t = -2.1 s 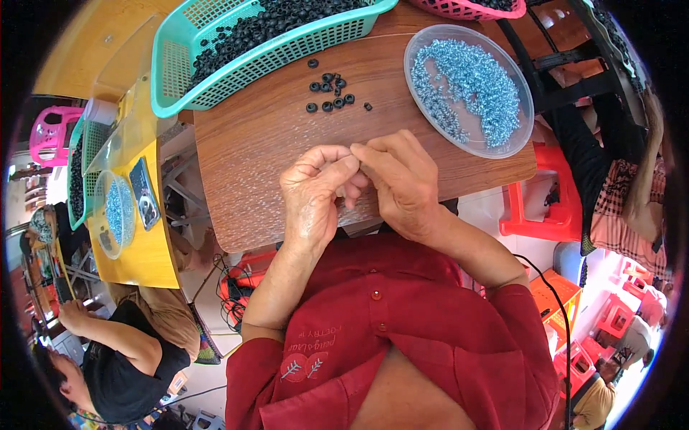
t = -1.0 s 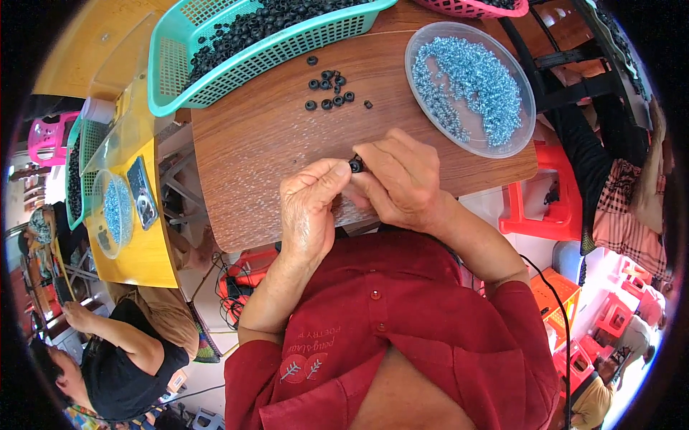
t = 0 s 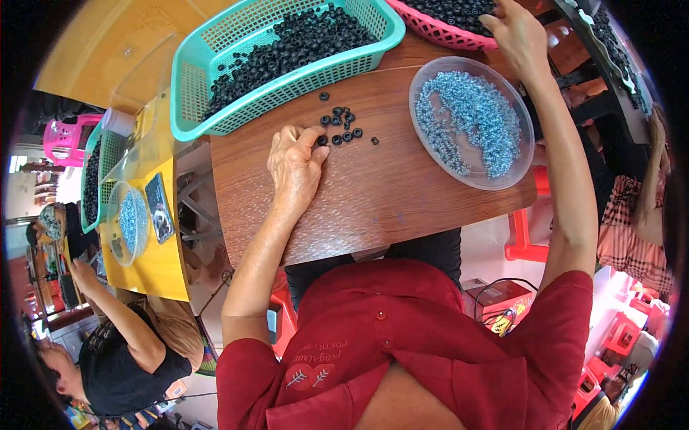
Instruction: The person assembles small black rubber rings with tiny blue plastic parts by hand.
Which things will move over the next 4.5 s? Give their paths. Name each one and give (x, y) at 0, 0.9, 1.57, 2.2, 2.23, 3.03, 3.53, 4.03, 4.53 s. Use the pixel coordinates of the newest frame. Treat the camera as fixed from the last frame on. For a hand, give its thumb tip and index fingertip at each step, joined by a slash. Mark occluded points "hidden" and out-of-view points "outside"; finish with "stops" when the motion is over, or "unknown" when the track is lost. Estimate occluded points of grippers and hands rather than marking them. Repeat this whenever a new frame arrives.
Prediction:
black rubber ring: (322, 140) (339, 175) (332, 182) (334, 182) (334, 180) (362, 178) (363, 180) (362, 181) (369, 180)
small black plug: (375, 141) (375, 141) (365, 163) (354, 187) (354, 186) (359, 194) (361, 197) (361, 196) (369, 197)
left hand: (320, 151)/(318, 129) (335, 175)/(342, 166) (332, 185)/(334, 174) (336, 185)/(335, 172) (336, 185)/(334, 172) (352, 181)/(353, 176) (354, 182)/(356, 178) (353, 182)/(355, 178) (362, 185)/(363, 177)
right hand: (488, 17)/outside (360, 183)/(353, 174) (378, 152)/(376, 150) (360, 195)/(365, 190) (360, 196)/(365, 192) (481, 147)/(476, 139) (491, 152)/(486, 141) (475, 154)/(478, 148) (467, 147)/(470, 144)

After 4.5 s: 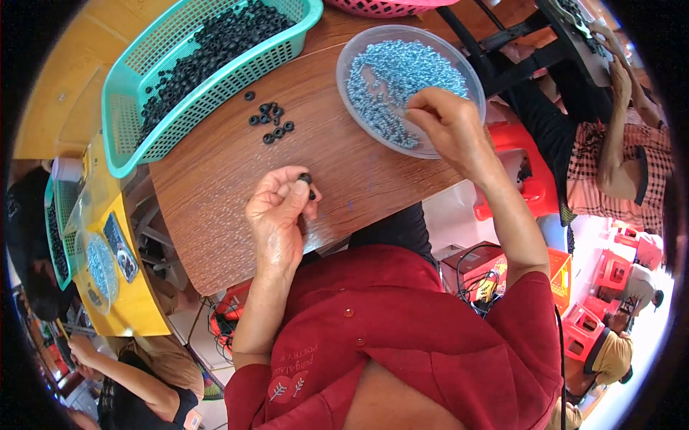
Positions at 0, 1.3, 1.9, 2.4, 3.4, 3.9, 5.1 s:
black rubber ring: (305, 178) (311, 191) (297, 176) (300, 182) (305, 188) (313, 185) (310, 183)
small black plug: (311, 195) (320, 206) (305, 195) (309, 180) hidden hidden hidden
left hand: (301, 183)/(302, 174) (312, 199)/(306, 182) (293, 183)/(287, 170) (300, 191)/(293, 172) (302, 194)/(302, 180) (311, 191)/(310, 178) (294, 189)/(310, 183)
right hand: (412, 120)/(415, 117) (323, 196)/(315, 186) (313, 204)/(313, 188) (320, 185)/(315, 173) (320, 190)/(315, 179) (330, 200)/(316, 174) (318, 196)/(314, 171)

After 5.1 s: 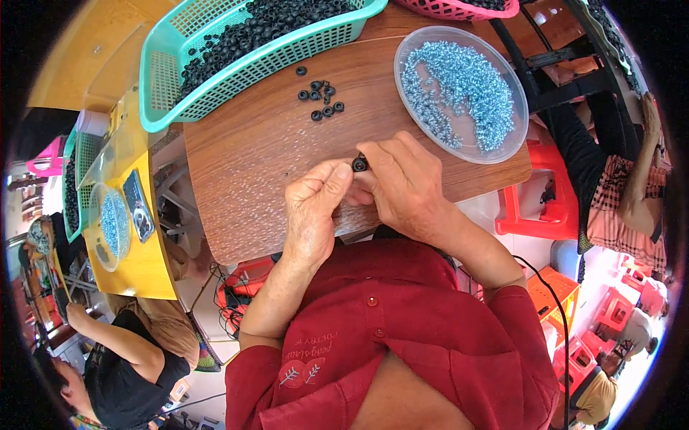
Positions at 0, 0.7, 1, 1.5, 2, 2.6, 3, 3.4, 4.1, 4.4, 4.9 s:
black rubber ring: (360, 164) (355, 170) (381, 138) hidden hidden hidden hidden hidden hidden hidden hidden
black rubber ring: (317, 115) (317, 115) (317, 115) (315, 114) (352, 142) (373, 142) (381, 144) (384, 149) (372, 155) stops
left hand: (343, 167)/(358, 165) (344, 171)/(359, 173) (322, 151)/(325, 145) (315, 127)/(312, 111) (354, 156)/(347, 135) (364, 151)/(359, 133) (367, 154)/(367, 139) (366, 153)/(369, 144) (365, 159)/(368, 151) stops
right hand: (365, 179)/(366, 152) (362, 184)/(361, 164) (386, 149)/(388, 127) outside (370, 148)/(371, 139) (377, 169)/(383, 151) (383, 181)/(386, 152) (389, 184)/(392, 154) (432, 70)/(422, 63) (437, 72)/(431, 68) (434, 73)/(426, 69)

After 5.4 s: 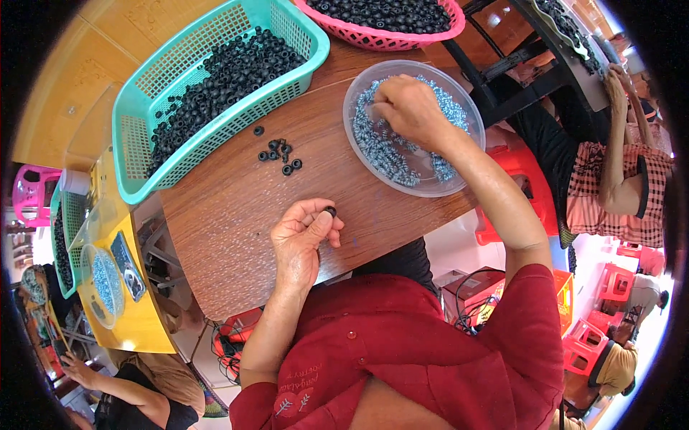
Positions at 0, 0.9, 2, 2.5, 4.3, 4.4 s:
black rubber ring: (329, 212) (329, 212) (330, 231) (340, 251) (294, 226) (294, 226)
left hand: (327, 214)/(329, 207) (325, 214)/(327, 206) (334, 241)/(325, 222) (343, 258)/(338, 243) (293, 232)/(292, 221) unknown
right hand: (381, 107)/(386, 104) (392, 131)/(393, 134) (346, 228)/(342, 220) (346, 255)/(354, 244) (292, 175)/(288, 167) (290, 177)/(284, 168)

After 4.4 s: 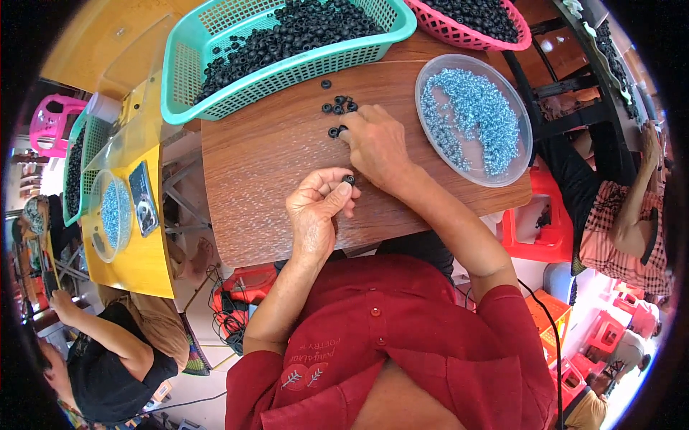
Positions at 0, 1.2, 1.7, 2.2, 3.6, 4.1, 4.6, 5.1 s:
black rubber ring: (349, 180) (348, 181) (349, 181) (357, 184) (378, 197) (379, 203) (382, 195) (385, 188)
small black plug: hidden (358, 133) (361, 136) (367, 184) hidden hidden hidden hidden
right hand: (350, 135)/(348, 125) (373, 135)/(363, 126) (368, 142)/(365, 136) (376, 188)/(373, 179) (395, 200)/(392, 192) (398, 206)/(394, 197) (396, 210)/(391, 191) (383, 209)/(388, 181)

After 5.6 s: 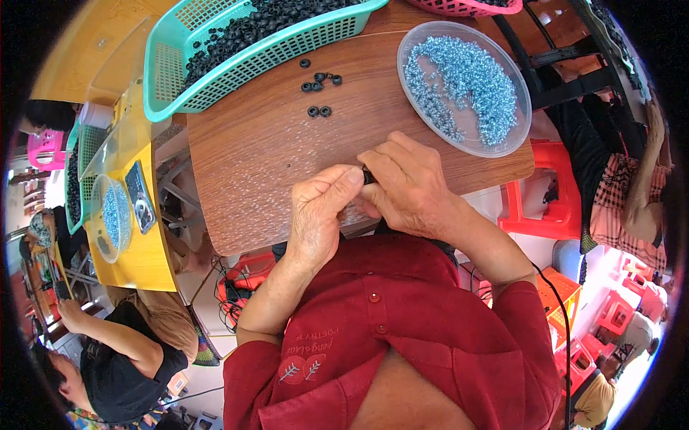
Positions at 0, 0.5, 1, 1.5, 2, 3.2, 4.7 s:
left hand: (353, 171)/(372, 182) (358, 171)/(375, 179) (355, 167)/(373, 182) (356, 181)/(373, 183) (356, 182)/(369, 179) (354, 188)/(355, 172) (357, 176)/(374, 189)
right hand: (366, 190)/(375, 174) (367, 190)/(380, 180) (364, 191)/(377, 174) (365, 200)/(380, 181) (373, 199)/(378, 181) (371, 187)/(378, 181) (364, 203)/(384, 191)

